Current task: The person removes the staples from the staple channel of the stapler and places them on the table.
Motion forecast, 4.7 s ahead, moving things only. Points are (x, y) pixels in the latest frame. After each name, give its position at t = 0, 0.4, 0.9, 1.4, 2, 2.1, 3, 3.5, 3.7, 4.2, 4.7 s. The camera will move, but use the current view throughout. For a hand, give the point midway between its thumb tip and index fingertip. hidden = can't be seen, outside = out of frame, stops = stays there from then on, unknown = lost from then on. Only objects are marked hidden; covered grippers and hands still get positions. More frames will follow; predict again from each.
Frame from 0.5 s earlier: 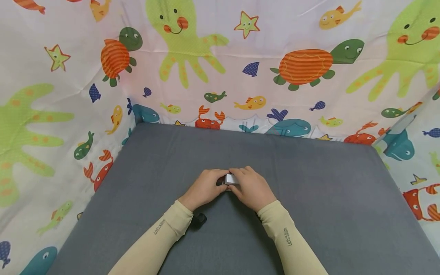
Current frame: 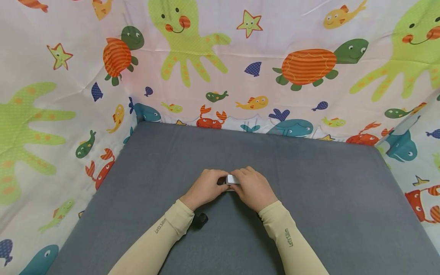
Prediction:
white stapler: (236, 182) (237, 182) (238, 182) (242, 180) (246, 180) (246, 180) (253, 181) (258, 182) stops
right hand: (232, 180) (234, 179) (236, 177) (243, 174) (251, 172) (252, 172) (265, 171) (279, 172) (280, 171) (283, 173) (285, 177)

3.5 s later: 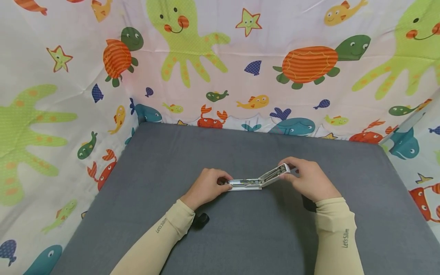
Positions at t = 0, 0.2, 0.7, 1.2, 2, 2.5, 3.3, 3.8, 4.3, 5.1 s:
white stapler: (258, 182) (259, 182) (259, 182) (260, 181) (259, 182) (274, 178) stops
right hand: (280, 171) (281, 171) (284, 173) (287, 176) (268, 168) (240, 182) stops

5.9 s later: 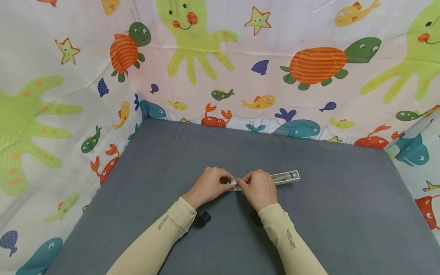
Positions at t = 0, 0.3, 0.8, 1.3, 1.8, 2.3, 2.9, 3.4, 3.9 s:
white stapler: (277, 179) (277, 178) (277, 179) (277, 179) (259, 182) (263, 182) stops
strip of silver staples: hidden (235, 183) (235, 182) (237, 182) (259, 178) (289, 177) (310, 183) (308, 187) (308, 189)
right hand: (241, 182) (242, 181) (242, 180) (244, 179) (266, 176) (297, 176) (316, 181) (314, 185) (315, 189)

